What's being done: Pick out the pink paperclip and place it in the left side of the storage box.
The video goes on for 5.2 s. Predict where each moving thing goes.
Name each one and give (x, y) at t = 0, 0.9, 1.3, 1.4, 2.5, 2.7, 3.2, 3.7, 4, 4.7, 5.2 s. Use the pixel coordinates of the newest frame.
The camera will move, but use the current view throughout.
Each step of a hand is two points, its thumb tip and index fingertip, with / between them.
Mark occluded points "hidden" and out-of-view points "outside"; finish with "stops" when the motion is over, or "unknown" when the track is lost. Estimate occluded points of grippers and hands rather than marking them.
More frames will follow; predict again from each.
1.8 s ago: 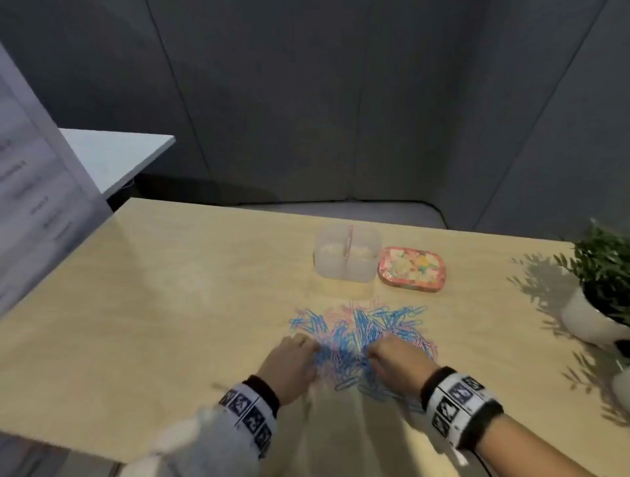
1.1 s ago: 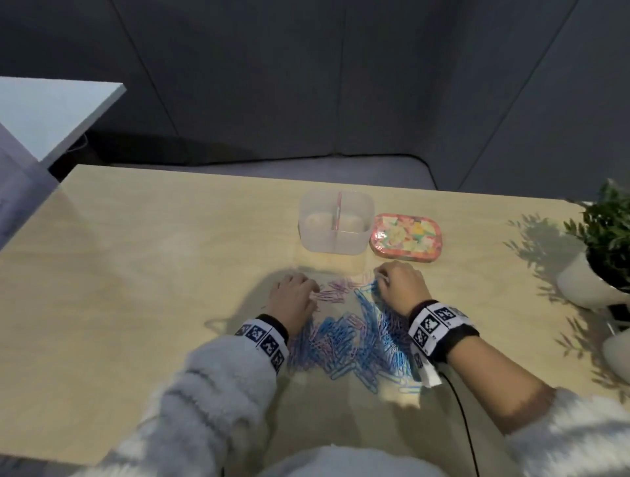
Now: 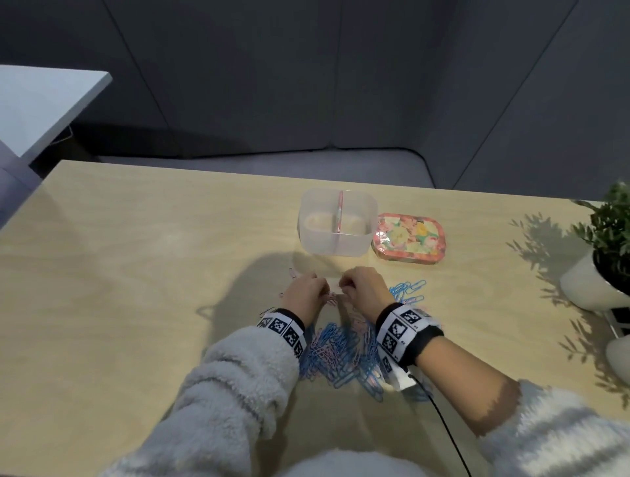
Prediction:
small bunch of pink paperclips: (330, 295) (325, 215) (320, 221) (320, 221) (320, 221) hidden hidden hidden hidden hidden hidden
pink paperclip: hidden hidden hidden hidden (341, 284) (325, 228) (319, 224) hidden hidden hidden hidden
left hand: (328, 291)/(326, 290) (321, 212)/(314, 217) (322, 275)/(319, 271) (319, 286)/(313, 279) (309, 320)/(293, 303) (302, 323)/(286, 312) (305, 303)/(300, 304) (322, 299)/(318, 295) (314, 297)/(314, 290) (289, 263)/(285, 278) (295, 263)/(290, 268)
right hand: (346, 286)/(341, 286) (354, 244)/(346, 249) (329, 299)/(347, 286) (329, 303)/(342, 289) (347, 284)/(342, 287) (329, 227)/(325, 233) (344, 280)/(335, 280) (359, 303)/(351, 302) (354, 327)/(354, 323) (366, 299)/(358, 297) (312, 281)/(319, 285)

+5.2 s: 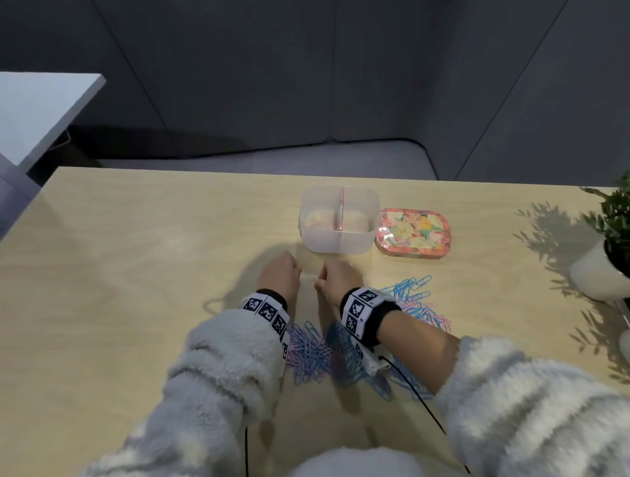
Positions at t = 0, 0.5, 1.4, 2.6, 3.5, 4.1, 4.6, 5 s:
pile of blue and pink paperclips: (352, 349) (352, 349) (377, 338) (391, 356) stops
pink paperclip: (297, 269) (328, 213) hidden hidden hidden hidden hidden hidden
pink paperclip: (319, 278) (343, 250) hidden hidden hidden hidden hidden hidden
small cluster of blue paperclips: hidden hidden hidden (293, 314) (300, 301) (314, 284) stops
left hand: (298, 263)/(293, 268) (327, 213)/(323, 208) (277, 348)/(271, 345) (278, 328)/(278, 325) (289, 303)/(290, 293) (251, 350)/(251, 334) (282, 365)/(272, 339) (296, 355)/(283, 325)
right hand: (315, 281)/(323, 285) (340, 252)/(345, 257) (319, 344)/(312, 337) (303, 324)/(303, 326) (323, 304)/(310, 299) (304, 309)/(286, 297) (331, 315)/(315, 303) (308, 339)/(305, 335)

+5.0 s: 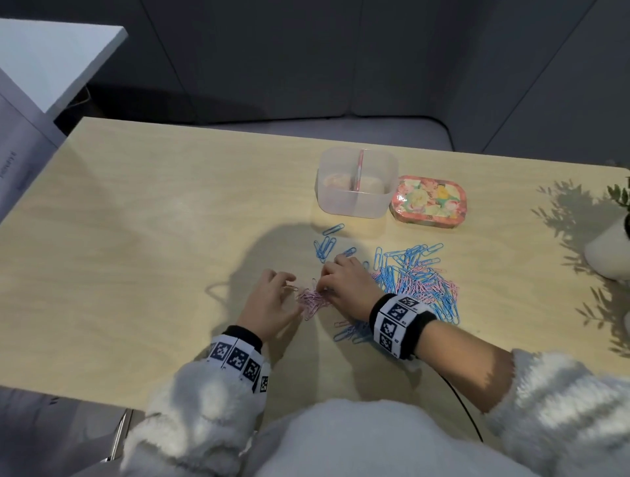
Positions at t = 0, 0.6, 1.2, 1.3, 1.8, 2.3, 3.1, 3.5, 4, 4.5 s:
bunch of pink paperclips: (311, 300) (310, 299) (309, 296) (310, 295) (325, 291) (347, 176) (340, 180) stops
few pink paperclips: hidden hidden hidden hidden (315, 290) (316, 267) (348, 173) (339, 182) hidden hidden
small cluster of blue paperclips: (327, 243) (327, 243) (327, 243) (327, 243) (327, 243) (327, 243) (327, 243) (338, 235) (332, 240) (336, 230)
left hand: (307, 305)/(296, 278) (316, 312)/(296, 276) (310, 309)/(304, 286) (308, 303)/(309, 287) (313, 290)/(316, 291) (312, 268)/(318, 265) (338, 178)/(348, 180) (345, 252)/(340, 249) (327, 242)/(326, 244) (338, 237)/(336, 233)
right hand: (318, 292)/(315, 289) (343, 288)/(340, 288) (314, 316)/(315, 286) (311, 304)/(315, 290) (332, 285)/(329, 283) (343, 164)/(345, 162) (382, 233)/(371, 233) (392, 277)/(380, 282) (370, 253)/(365, 257) (380, 259)/(377, 261)

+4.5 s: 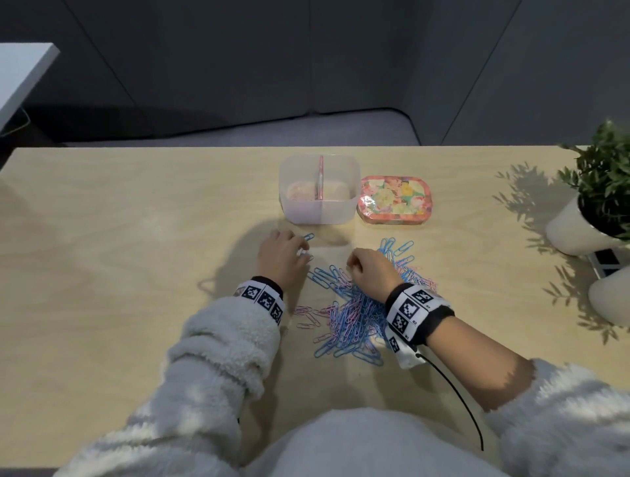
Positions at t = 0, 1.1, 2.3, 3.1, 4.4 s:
pile of blue and pink paperclips: (362, 310) (362, 310) (362, 310) (362, 310) (395, 294)
small bunch of pink paperclips: (311, 317) (311, 317) (304, 315) (300, 187) (303, 192)
small cluster of blue paperclips: (305, 242) (295, 254) stops
left hand: (308, 249)/(305, 244) (279, 332)/(276, 321) (300, 327)/(297, 304) (294, 307)/(294, 305) (321, 306)/(321, 303)
right hand: (353, 266)/(350, 268) (325, 286)/(322, 286) (311, 318)/(313, 314) (302, 183)/(306, 189) (387, 323)/(372, 322)

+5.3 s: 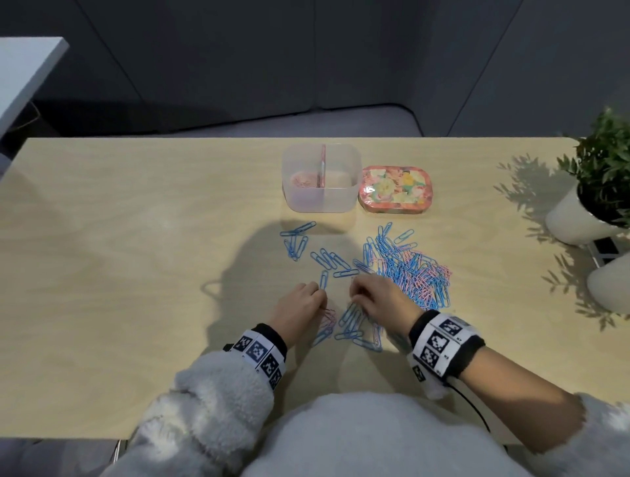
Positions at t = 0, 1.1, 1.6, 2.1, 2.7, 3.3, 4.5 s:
few pink paperclips: (326, 315) (284, 298) (284, 316) (308, 314) (294, 319) (311, 161) (306, 180)
left hand: (318, 310)/(317, 310) (285, 285)/(279, 299) (288, 316)/(282, 310) (306, 306)/(310, 315) (298, 321)/(287, 318) (297, 161)/(310, 162) (362, 292)/(373, 280)
right hand: (356, 296)/(352, 299) (303, 309)/(302, 293) (330, 299)/(319, 297) (350, 282)/(355, 294) (328, 323)/(322, 320) (336, 300)/(337, 296) (393, 220)/(381, 223)

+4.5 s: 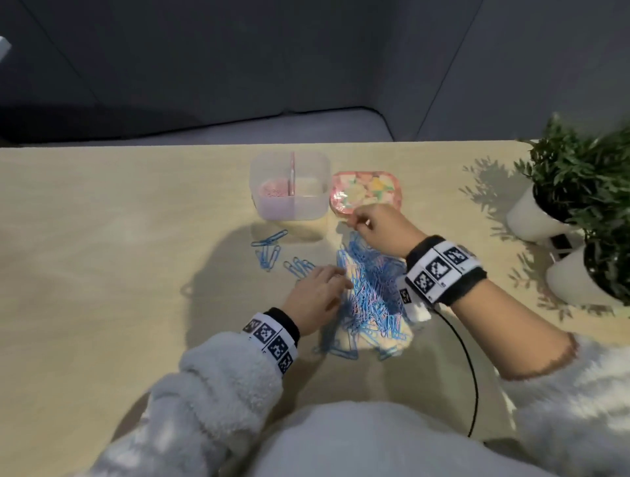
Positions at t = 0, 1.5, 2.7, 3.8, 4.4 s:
few pink paperclips: hidden hidden (365, 249) (365, 262) (345, 265)
left hand: (336, 300)/(347, 287) (382, 271)/(387, 264) (374, 254)/(368, 256) (361, 256)/(359, 251) (344, 267)/(342, 260)
right hand: (364, 227)/(352, 230) (416, 273)/(418, 270) (389, 261)/(398, 273) (384, 268)/(380, 265) (382, 217)/(374, 214)

